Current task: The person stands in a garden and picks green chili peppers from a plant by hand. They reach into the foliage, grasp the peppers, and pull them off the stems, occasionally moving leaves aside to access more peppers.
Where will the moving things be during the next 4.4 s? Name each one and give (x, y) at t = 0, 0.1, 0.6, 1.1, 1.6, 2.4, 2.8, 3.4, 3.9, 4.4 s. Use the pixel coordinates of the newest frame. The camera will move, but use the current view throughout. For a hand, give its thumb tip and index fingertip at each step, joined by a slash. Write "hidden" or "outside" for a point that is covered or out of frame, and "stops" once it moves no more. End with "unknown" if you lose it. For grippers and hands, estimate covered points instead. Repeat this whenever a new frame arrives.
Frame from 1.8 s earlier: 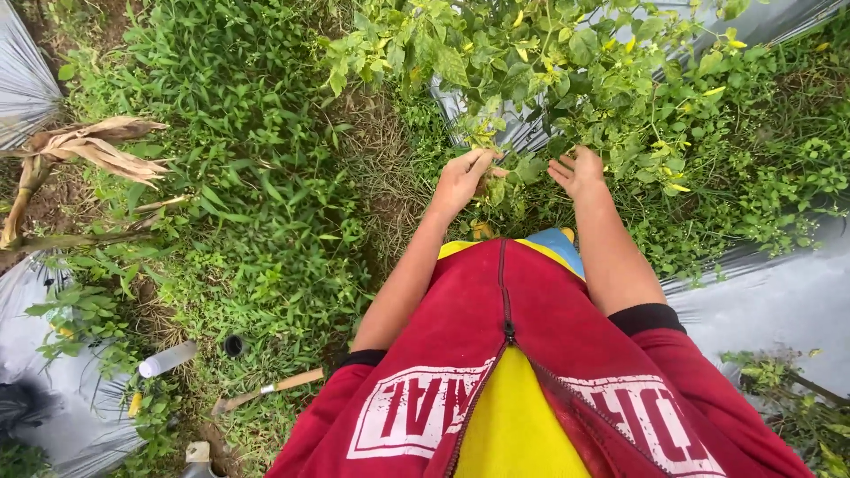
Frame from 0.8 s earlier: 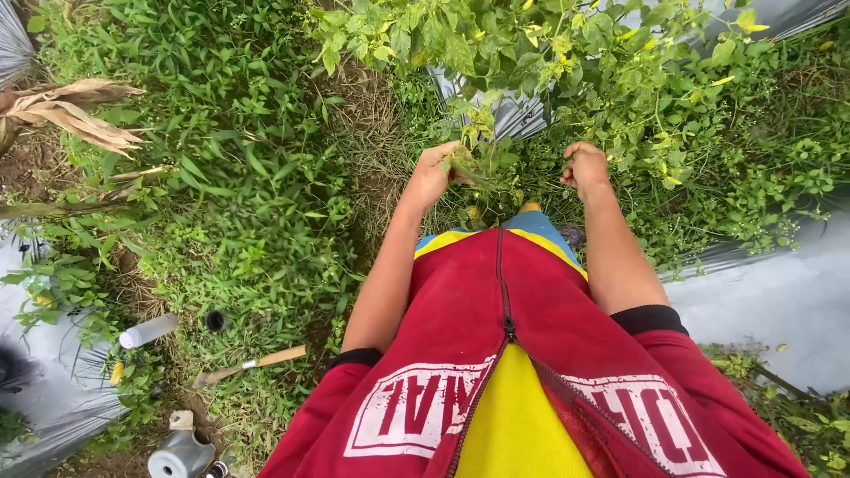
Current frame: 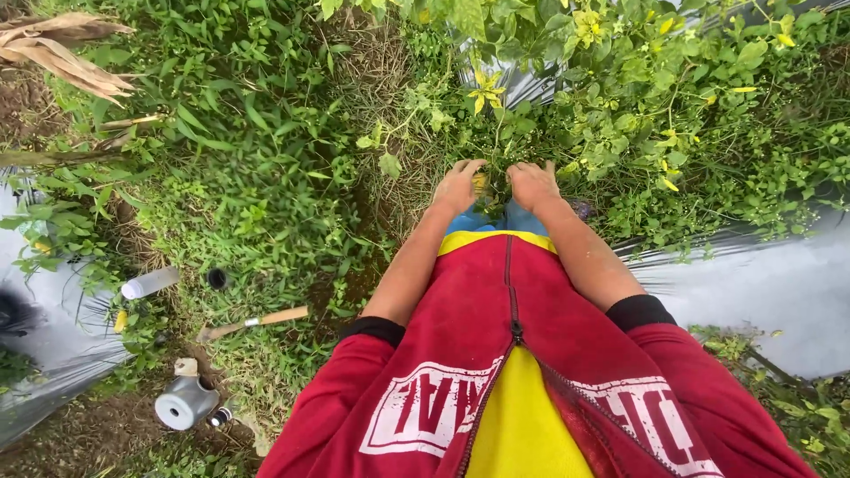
left hand: (469, 185)/(485, 160) (483, 185)/(487, 161) (512, 163)/(517, 156) (531, 153)/(537, 149) (525, 151)/(531, 153) (516, 152)/(522, 161) (513, 162)/(502, 166) (625, 75)/(618, 36) (600, 89)/(582, 57) (583, 77)/(571, 77)
right hand: (515, 177)/(508, 175) (513, 181)/(508, 178) (541, 164)/(527, 158) (552, 150)/(538, 152) (557, 165)/(540, 153) (569, 182)/(555, 174) (636, 138)/(620, 131) (603, 60)/(598, 73) (582, 63)/(589, 70) (605, 74)/(620, 76)

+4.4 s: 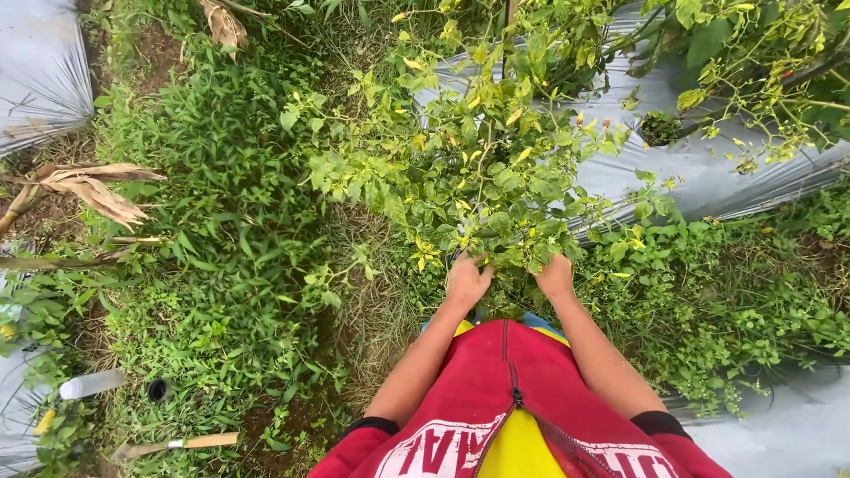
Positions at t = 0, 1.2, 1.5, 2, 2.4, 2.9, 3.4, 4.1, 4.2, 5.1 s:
left hand: (493, 262)/(487, 259) (475, 290)/(476, 276) (489, 298)/(482, 278) (467, 310)/(463, 298) (510, 307)/(535, 282) (494, 334)/(507, 318) (460, 297)/(465, 294) (456, 323)/(442, 316) (473, 326)/(471, 314) (475, 169)/(463, 150)
right hand: (527, 255)/(541, 258) (521, 307)/(512, 312) (542, 366)/(531, 361) (562, 387)/(560, 375) (568, 382)/(569, 371) (551, 347)/(555, 347) (553, 347)/(556, 345) (499, 363)/(495, 362) (485, 355)/(496, 355) (540, 256)/(533, 261)

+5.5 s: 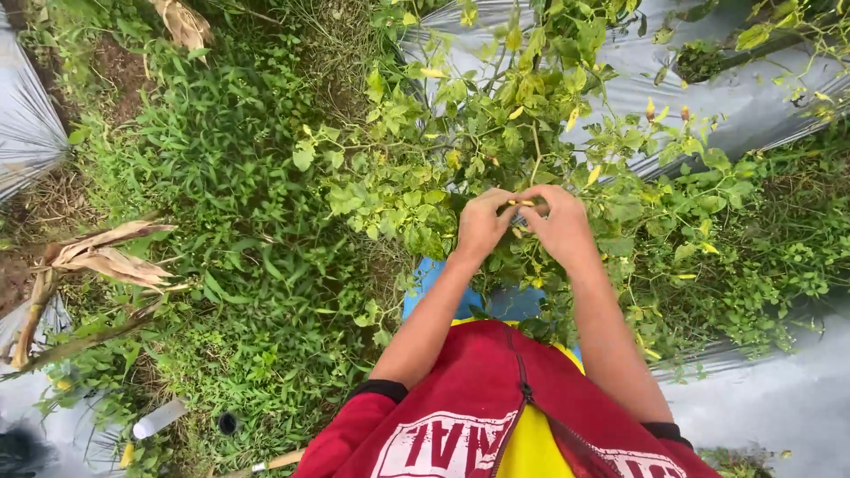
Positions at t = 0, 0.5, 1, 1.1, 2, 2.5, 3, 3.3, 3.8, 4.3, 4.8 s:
small pale yellow chili pepper: (523, 203) (499, 213) hidden hidden hidden hidden hidden hidden hidden hidden hidden
left hand: (519, 206)/(523, 201) (504, 215)/(508, 212) (491, 182)/(504, 162) (485, 174)/(494, 167) (474, 156)/(476, 146) (467, 158)/(468, 152) (438, 150)/(443, 151) (446, 163)/(447, 159) (451, 86)/(433, 79) (464, 109)/(453, 94) (460, 125)/(456, 115)
right hand: (524, 208)/(524, 195) (510, 217)/(510, 218) (516, 215)/(506, 212) (520, 208)/(509, 206) (483, 171)/(493, 159) (477, 173)/(465, 180) (500, 167)/(512, 158) (501, 173)/(513, 157) (510, 184)/(504, 189) (509, 188)/(508, 187) (520, 195)/(516, 188)

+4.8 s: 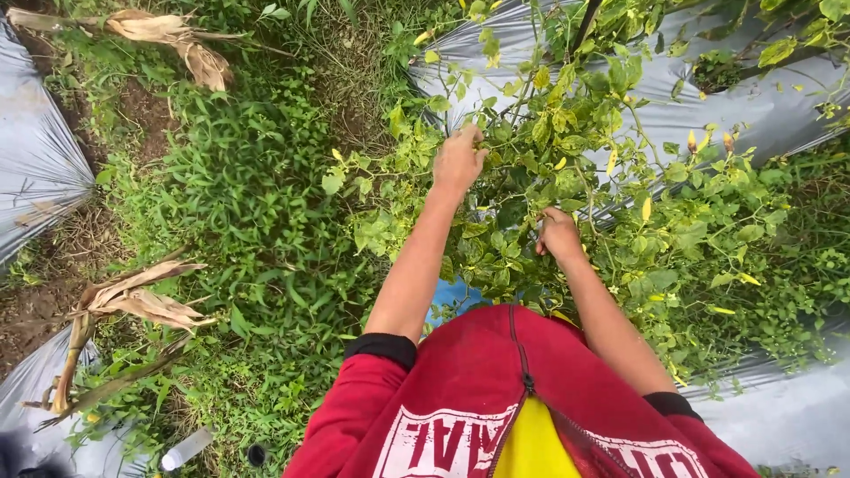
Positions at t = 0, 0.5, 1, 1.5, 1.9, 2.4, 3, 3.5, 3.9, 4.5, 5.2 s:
left hand: (484, 152)/(480, 143) (488, 145)/(500, 141) (393, 190)/(398, 171) (438, 259)/(446, 249) (378, 243)/(371, 233) (379, 254)/(384, 238) (412, 262)/(409, 257) (421, 255)/(432, 253) (422, 253)/(431, 242) (394, 265)/(401, 267) (424, 283)/(409, 255)
right hand: (547, 219)/(542, 212) (525, 228)/(528, 215) (500, 207)/(491, 206) (467, 199)/(461, 200) (479, 213)/(473, 207) (498, 214)/(493, 201) (506, 276)/(497, 267) (497, 305)/(490, 297) (442, 294)/(442, 269) (434, 277)/(438, 274) (479, 280)/(474, 286)

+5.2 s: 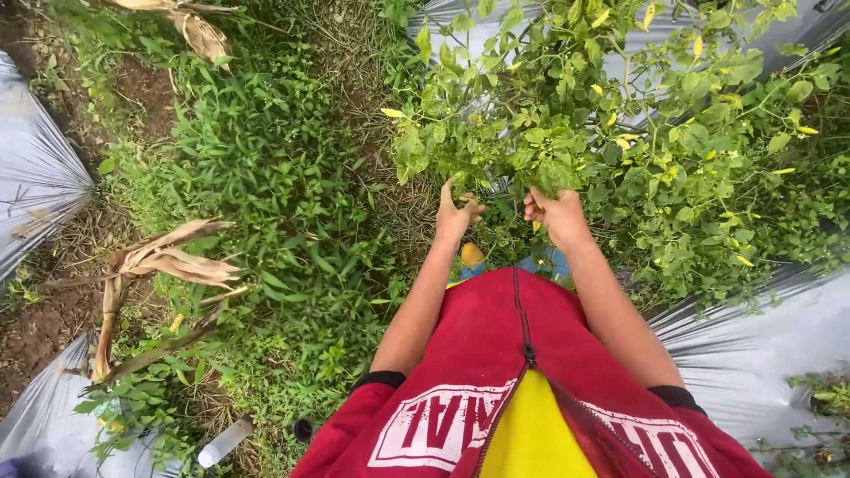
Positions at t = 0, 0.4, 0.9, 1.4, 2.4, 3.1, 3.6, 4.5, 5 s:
left hand: (473, 201)/(452, 180) (505, 230)/(500, 227) (522, 204)/(514, 204) (601, 75)/(614, 64) (571, 60)/(555, 68) (550, 68)/(543, 74) (563, 83)/(558, 89) (548, 134)/(552, 131) (544, 147)/(547, 132)
right hand: (532, 186)/(525, 196) (543, 186)/(535, 197) (572, 175)/(565, 181) (614, 102)/(618, 79) (677, 18)/(676, 10) outside (601, 66)/(604, 59) (587, 106)/(596, 87) (600, 78)/(595, 62)

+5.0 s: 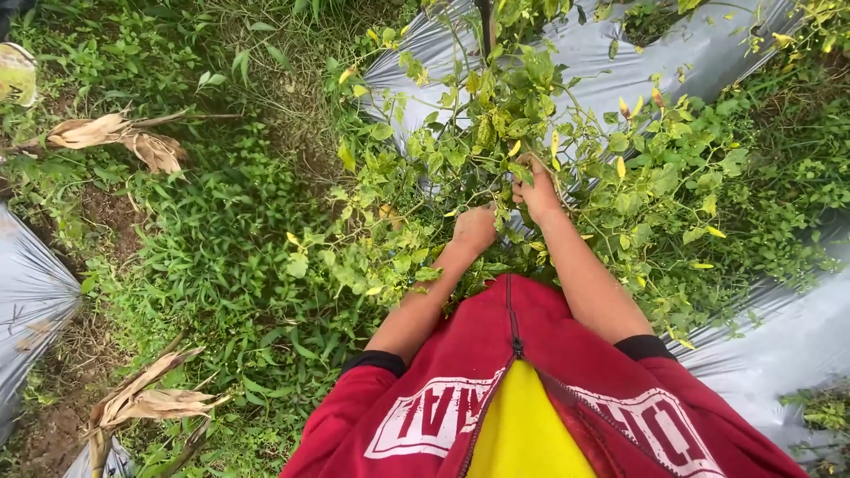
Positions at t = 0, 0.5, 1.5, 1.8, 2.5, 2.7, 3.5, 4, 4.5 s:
reddish-brown chili pepper: (657, 97) (657, 97) (657, 97) (657, 97) (657, 97) (657, 97) (657, 97) (643, 119) (628, 141)
left hand: (489, 229)/(490, 212) (482, 221)/(485, 203) (488, 230)/(487, 200) (488, 220)/(491, 207) (488, 226)/(486, 215) (490, 215)/(474, 241) (483, 223)/(471, 236) (490, 206)/(478, 224) (578, 158)/(582, 133)
right hand: (523, 175)/(516, 160) (514, 167)/(516, 169) (518, 187)/(521, 178) (506, 189)/(505, 184) (502, 216)/(497, 208) (556, 124)/(565, 137) (559, 136)/(554, 122) (639, 94)/(659, 74) (623, 154)/(618, 142)

